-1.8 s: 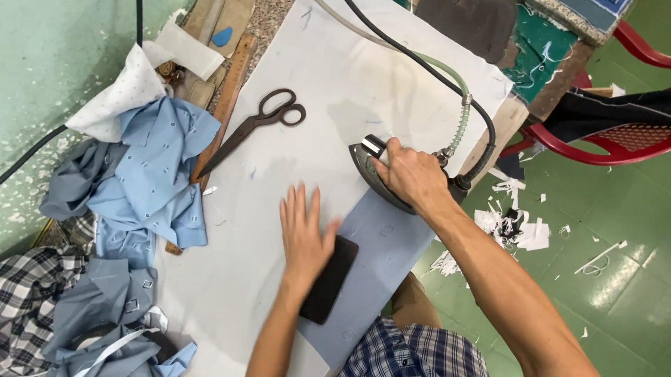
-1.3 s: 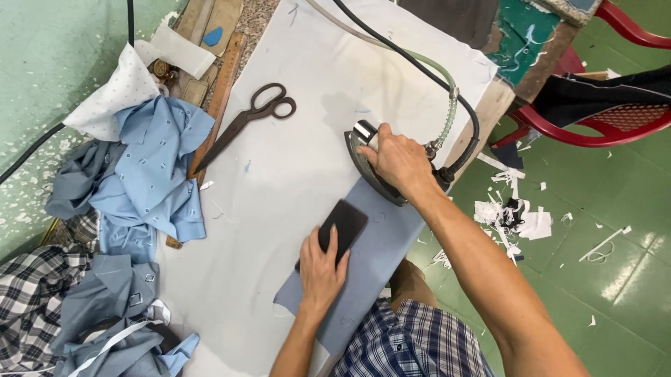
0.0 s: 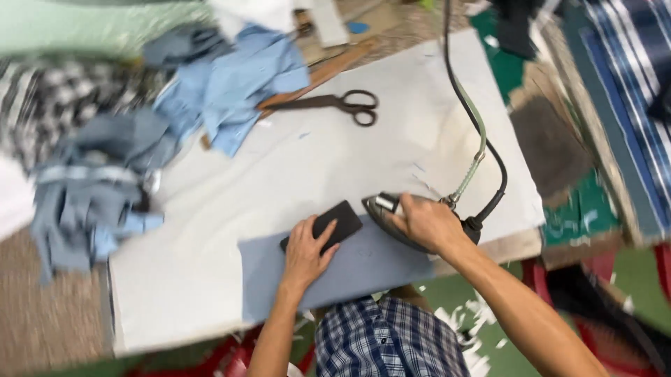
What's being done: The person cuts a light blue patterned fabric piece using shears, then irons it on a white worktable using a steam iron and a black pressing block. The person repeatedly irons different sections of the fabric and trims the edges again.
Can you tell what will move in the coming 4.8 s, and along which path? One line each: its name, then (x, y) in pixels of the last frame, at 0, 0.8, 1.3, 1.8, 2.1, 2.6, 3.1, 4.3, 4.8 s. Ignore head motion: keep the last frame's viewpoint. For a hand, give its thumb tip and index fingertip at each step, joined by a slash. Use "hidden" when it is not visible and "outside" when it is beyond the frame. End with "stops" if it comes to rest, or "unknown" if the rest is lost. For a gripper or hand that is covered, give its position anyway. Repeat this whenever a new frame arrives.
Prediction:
steam iron: (414, 223) (299, 234) (254, 239) (277, 237) (351, 233) (473, 201) (487, 175) (462, 154) (462, 154)
black pressing block: (323, 229) (197, 296) (189, 293) (200, 279) (272, 250) (382, 213) (424, 120) (410, 98) (410, 98)
left hand: (337, 244)/(334, 222) (210, 287)/(184, 287) (198, 286)/(172, 287) (214, 282)/(190, 269) (284, 267)/(288, 240) (396, 229)/(405, 203) (430, 141)/(425, 112) (223, 257)/(201, 247) (298, 255)/(282, 234)
right hand: (389, 220)/(406, 213) (267, 253)/(282, 234) (217, 258)/(231, 236) (237, 248)/(256, 233) (315, 230)/(337, 224) (458, 181)/(473, 185) (472, 157)/(486, 157) (336, 255)/(338, 231) (352, 255)/(350, 233)

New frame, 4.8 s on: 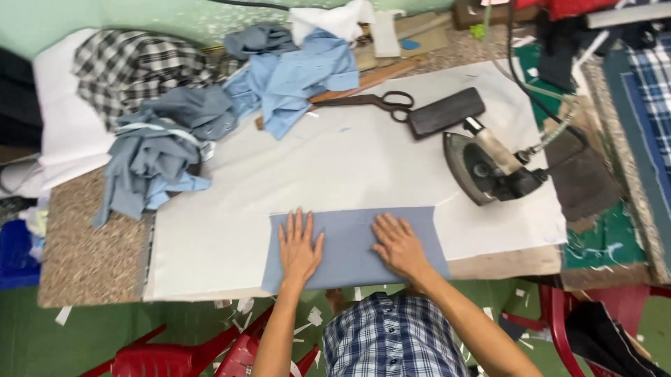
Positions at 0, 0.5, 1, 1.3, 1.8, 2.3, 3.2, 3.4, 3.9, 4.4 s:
steam iron: (488, 164) (488, 164) (488, 164) (488, 164) (488, 161) (489, 178) (496, 215) (487, 217) (481, 219) (457, 213)
left hand: (323, 235)/(311, 213) (311, 224)/(304, 206) (293, 235)/(294, 232) (288, 245)/(295, 239) (328, 242)/(338, 231) (412, 240)/(405, 224) (438, 245)/(419, 217) (437, 242)/(419, 216) (436, 241)/(419, 215) (344, 234)/(330, 215)
right hand: (372, 244)/(373, 223) (400, 227)/(403, 210) (407, 220)/(406, 211) (430, 236)/(424, 234) (483, 149)/(494, 132) (473, 170)/(487, 156) (484, 229)/(490, 203) (473, 234)/(479, 208) (464, 233)/(466, 208) (446, 227)/(445, 206)

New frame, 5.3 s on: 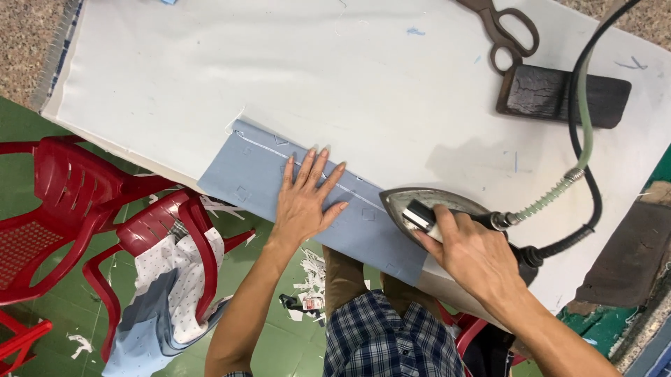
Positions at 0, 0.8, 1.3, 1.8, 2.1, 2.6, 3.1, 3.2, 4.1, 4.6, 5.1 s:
steam iron: (449, 230) (427, 218) (422, 209) (379, 187) (375, 187) (354, 171) (327, 166) (327, 165) (311, 156) (276, 137) (262, 127)
left hand: (349, 203)/(345, 164) (314, 179)/(303, 141) (308, 176)/(304, 142) (298, 169)/(292, 136) (285, 166)/(276, 132) (284, 164)/(275, 130) (248, 165)/(221, 137) (269, 175)/(249, 143) (268, 171)/(246, 134) (277, 176)/(249, 146) (521, 168)/(533, 123)
right hand: (421, 237)/(438, 209) (486, 272)/(453, 237) (392, 217)/(413, 186) (351, 192)/(370, 167) (350, 195)/(365, 163) (329, 178)/(351, 157) (297, 171)/(318, 147) (296, 170)/(318, 144) (280, 162)/(304, 138) (243, 139)/(271, 123) (217, 137)/(243, 123)

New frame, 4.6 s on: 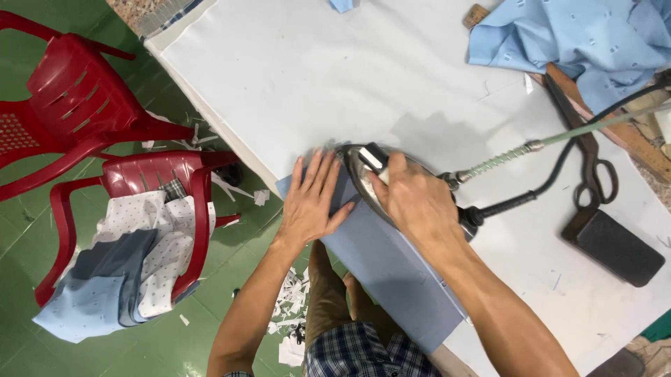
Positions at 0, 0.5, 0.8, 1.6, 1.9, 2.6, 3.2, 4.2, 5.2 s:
steam iron: (398, 188) (396, 177) (394, 179) (386, 173) (367, 157) (343, 123) (466, 162) outside (491, 247)
black pressing block: (613, 247) (613, 247) (599, 251) (441, 266) (412, 248) (403, 236) (342, 152) (459, 293) (483, 328)
left hand: (354, 209)/(345, 172) (567, 293)/(594, 262) (564, 286)/(586, 257) (438, 276)/(446, 281) (412, 255)/(420, 259) (408, 243)/(412, 246) (324, 178)/(368, 154) (437, 309)/(487, 299) (389, 263)/(388, 260)
right hand: (371, 178)/(396, 172) (360, 172)/(381, 166) (364, 178)/(375, 159) (347, 157)/(376, 154) (331, 145)/(353, 138) (301, 107)/(325, 101) (452, 136)/(476, 132) outside (486, 256)/(511, 226)

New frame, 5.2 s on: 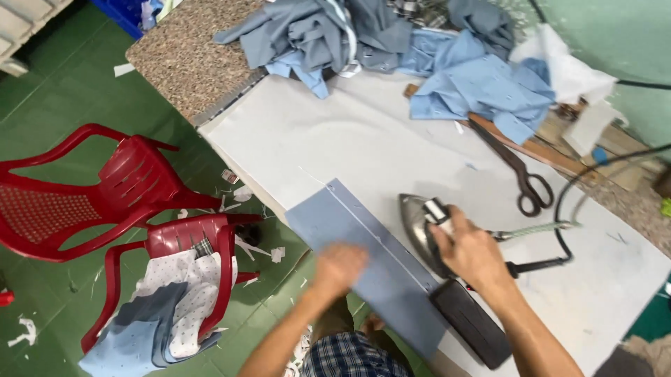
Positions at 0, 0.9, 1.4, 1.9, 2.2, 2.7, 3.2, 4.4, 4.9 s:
steam iron: (446, 239) (407, 220) (551, 308) (564, 323) stops
black pressing block: (471, 323) (471, 323) (483, 327) (440, 234) (347, 144) (312, 122) stops
light blue fabric sleeve piece: (367, 264) (367, 264) (367, 264) (367, 264) (367, 264) (370, 268) (404, 305) (422, 207) (404, 214)
left hand: (371, 261)/(371, 259) (336, 215)/(333, 188) (467, 341)/(490, 316) (425, 248)/(449, 229) (343, 164)/(353, 136) (347, 208)/(347, 191) (403, 294)/(412, 292) (342, 185)/(360, 183) (343, 225)/(357, 205)
right hand: (430, 234)/(448, 214) (385, 206)/(401, 203) (558, 282)/(575, 296) (557, 344)/(579, 332) (446, 303)/(465, 293) (383, 277)/(389, 271) (371, 286)/(370, 283) (455, 303)/(450, 286) (411, 299)/(426, 286)

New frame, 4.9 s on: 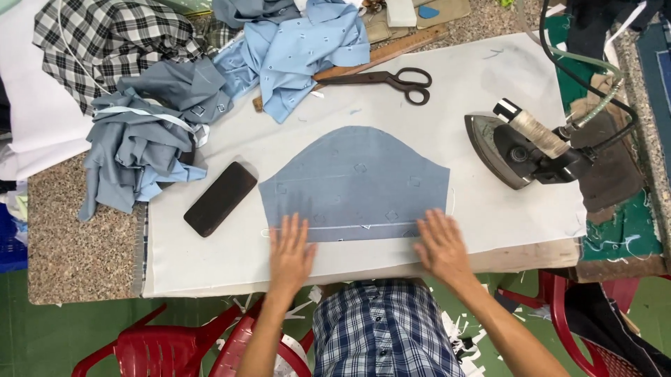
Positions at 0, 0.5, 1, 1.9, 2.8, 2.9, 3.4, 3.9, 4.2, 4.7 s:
steam iron: (522, 146) (522, 146) (522, 146) (390, 226) (361, 223) (351, 222) (343, 223) (326, 223) (303, 225) (313, 211)
left hand: (316, 246)/(311, 221) (351, 245)/(341, 220) (359, 245)/(345, 218) (306, 245)/(285, 226) (311, 245)/(294, 225) (299, 245)/(281, 226) (286, 243)/(267, 224) (286, 244)/(267, 225) (252, 247)/(236, 232) (259, 233)/(233, 213)
right hand: (415, 242)/(414, 222) (406, 256)/(409, 225) (532, 180)/(531, 163) (371, 241)/(371, 217) (336, 240)/(340, 216) (326, 240)/(329, 215) (317, 242)/(319, 217) (296, 240)/(305, 216) (272, 243)/(285, 223) (277, 221)/(299, 207)

